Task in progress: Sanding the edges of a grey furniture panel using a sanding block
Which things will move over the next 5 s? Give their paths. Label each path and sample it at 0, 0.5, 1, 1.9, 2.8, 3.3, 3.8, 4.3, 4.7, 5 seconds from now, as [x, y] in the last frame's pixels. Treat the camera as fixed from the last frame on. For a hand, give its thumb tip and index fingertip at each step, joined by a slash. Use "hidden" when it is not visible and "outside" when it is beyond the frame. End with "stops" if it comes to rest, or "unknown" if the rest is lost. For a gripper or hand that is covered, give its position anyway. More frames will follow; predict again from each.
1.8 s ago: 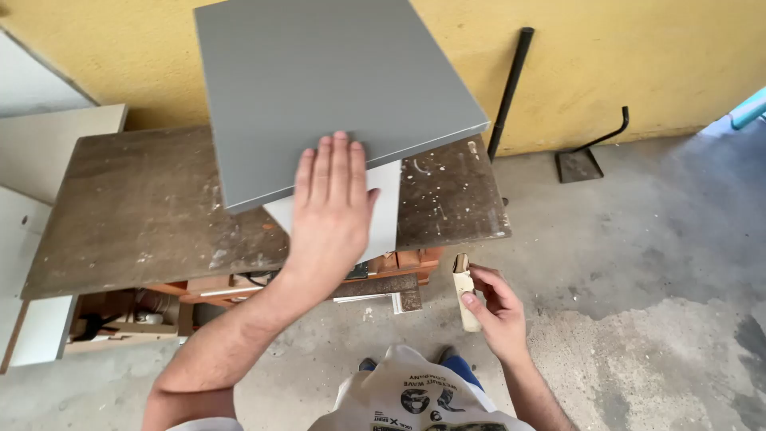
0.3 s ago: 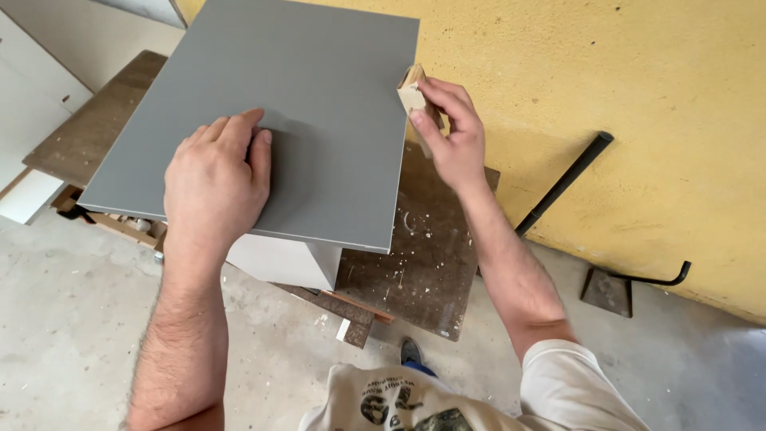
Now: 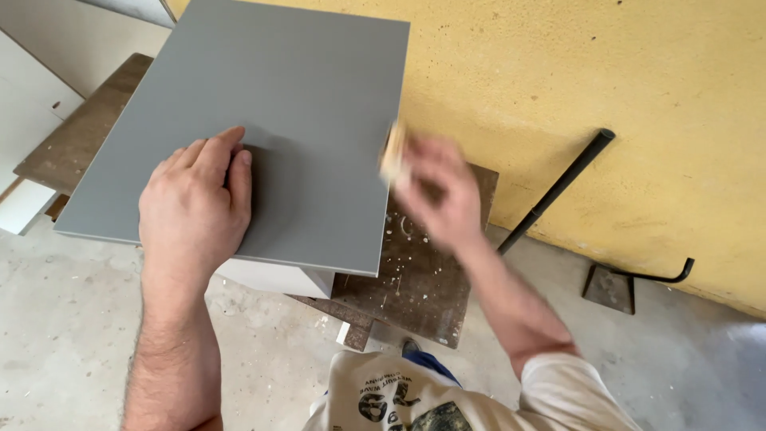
wooden sanding block with sandpaper: [394, 153] [416, 65] [412, 67] [403, 46] [365, 238] [387, 182] [397, 161] [421, 28] [415, 31] [396, 45]
right hand: [399, 185]/[403, 162] [413, 74]/[420, 43] [412, 79]/[417, 56] [411, 60]/[404, 32] [386, 274]/[376, 238] [398, 211]/[398, 179] [399, 191]/[402, 171] [419, 32]/[425, 2] [416, 49]/[411, 15] [409, 57]/[401, 26]

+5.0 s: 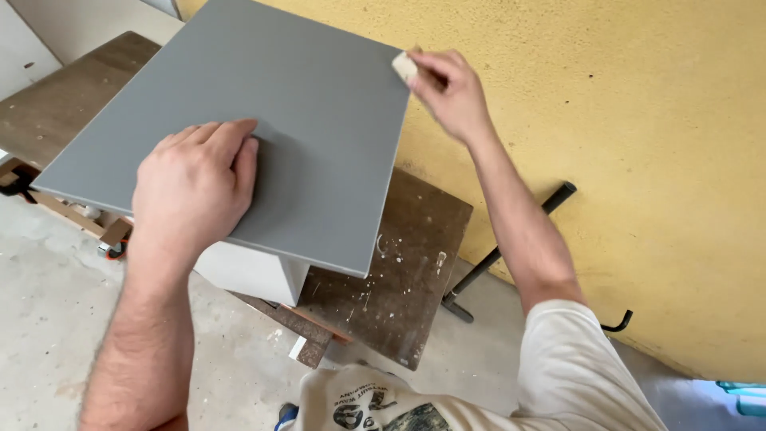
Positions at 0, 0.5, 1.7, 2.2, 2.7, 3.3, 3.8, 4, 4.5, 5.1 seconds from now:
wooden sanding block with sandpaper: [407, 69] [375, 215] [432, 240] [385, 301] [389, 309] stops
left hand: [243, 140]/[249, 129] [248, 142]/[243, 134] [246, 139]/[249, 127] [250, 133]/[253, 121] [249, 133]/[257, 121] [247, 137]/[253, 122] [242, 134]/[249, 123] [242, 139]/[247, 126] [238, 140]/[238, 126] [312, 271]/[316, 248]
right hand: [415, 82]/[413, 54] [364, 263]/[366, 237] [430, 250]/[446, 227] [372, 314]/[386, 277] [401, 121]/[398, 84] [453, 72]/[433, 49] [398, 266]/[350, 173] outside [322, 260]/[321, 250] [320, 269]/[316, 258]

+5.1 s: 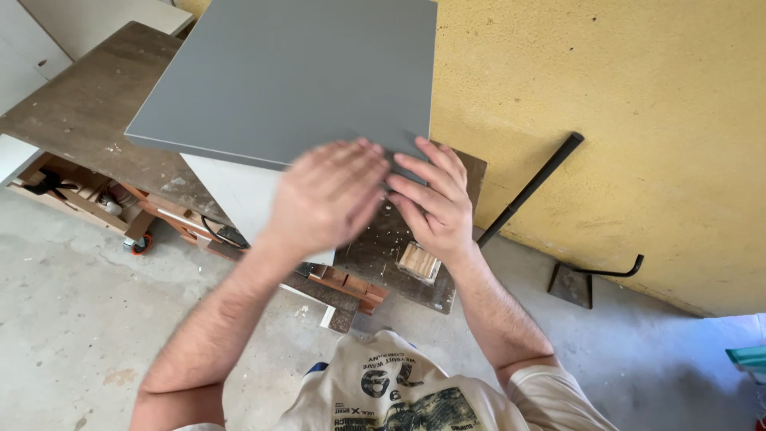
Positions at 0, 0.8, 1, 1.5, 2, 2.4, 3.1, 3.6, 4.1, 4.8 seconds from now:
left hand: [385, 189]/[388, 167] [193, 156]/[177, 127] [197, 152]/[176, 132] [195, 152]/[171, 127] [163, 154]/[126, 125] [201, 173]/[155, 99] [228, 150]/[205, 112] [351, 199]/[314, 147] [372, 182]/[378, 183] [385, 173]/[383, 168]
right hand: [387, 191]/[386, 179] [420, 195]/[410, 190] [413, 194]/[405, 191] [412, 197]/[402, 191] [279, 176]/[262, 169] [237, 217]/[179, 132] [441, 18]/outside [427, 103]/[426, 75] [433, 106]/[438, 100] [429, 82]/[436, 58]

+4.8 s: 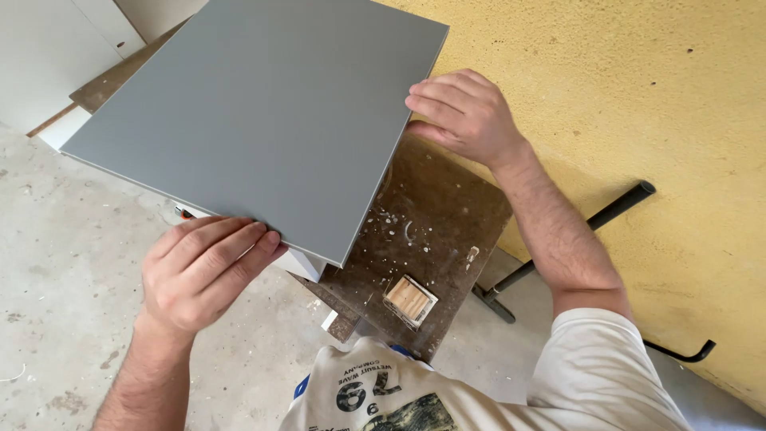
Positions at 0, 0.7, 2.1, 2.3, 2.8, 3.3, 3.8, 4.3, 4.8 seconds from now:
wooden sanding block with sandpaper: [409, 300] [409, 300] [344, 241] [384, 185] [420, 109] [423, 94] [435, 71] [379, 194] [354, 240]
left hand: [280, 242]/[272, 239] [243, 222]/[243, 223] [324, 167]/[326, 166] [322, 168]/[327, 164] [322, 165]/[331, 161] [319, 164]/[335, 154] [315, 173]/[329, 163] [309, 170]/[319, 161] [308, 168]/[318, 162]
right hand: [403, 125]/[406, 101] [405, 250]/[407, 258] [346, 265]/[376, 230] [376, 205]/[401, 176] [424, 109]/[439, 92] [428, 94]/[440, 80] [443, 64]/[440, 50] [382, 205]/[388, 176] [363, 253]/[375, 216]

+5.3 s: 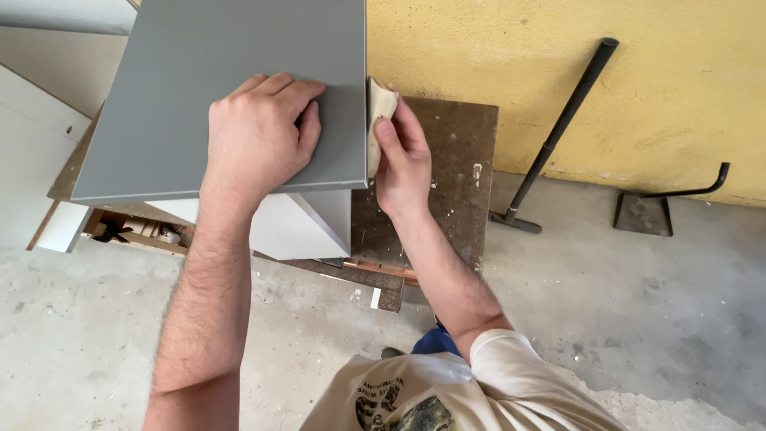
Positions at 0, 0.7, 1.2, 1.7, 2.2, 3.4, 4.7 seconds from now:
wooden sanding block with sandpaper: [379, 122] [375, 35] [372, 18] outside [371, 182] [381, 75] [381, 77]
left hand: [306, 103]/[317, 97] [316, 96]/[327, 82] [318, 99]/[331, 86] [320, 104]/[329, 93] [309, 105]/[313, 98] [317, 111]/[320, 101] [309, 97]/[318, 85]
right hand: [382, 126]/[392, 93] [375, 21]/outside [378, 2]/outside outside [384, 183]/[392, 145] [392, 60]/[385, 47] [387, 79]/[392, 54]

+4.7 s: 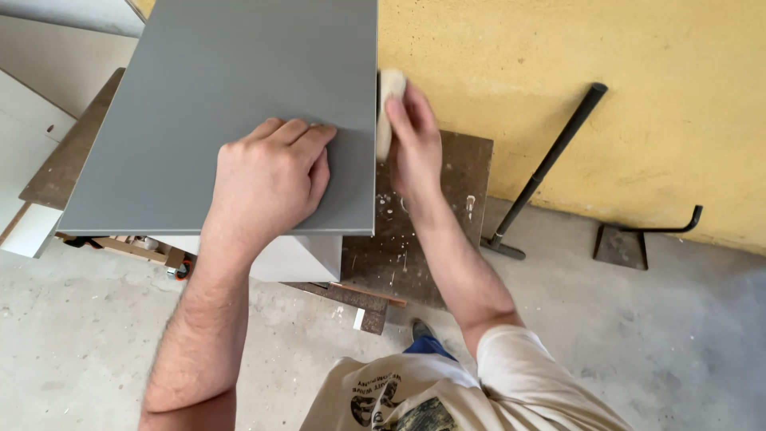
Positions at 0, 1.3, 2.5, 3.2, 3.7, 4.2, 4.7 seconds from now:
wooden sanding block with sandpaper: [389, 111] [426, 258] [434, 264] stops
left hand: [319, 134]/[328, 122] [322, 139]/[333, 128] [327, 125]/[341, 115] [317, 139]/[334, 127] [313, 139]/[322, 124] [475, 381]/[485, 332] [372, 290]/[365, 279]
right hand: [397, 119]/[402, 91] [420, 272]/[422, 250] outside [413, 87]/[386, 94] [421, 211]/[377, 218] [432, 316]/[375, 266] [418, 270]/[426, 265]

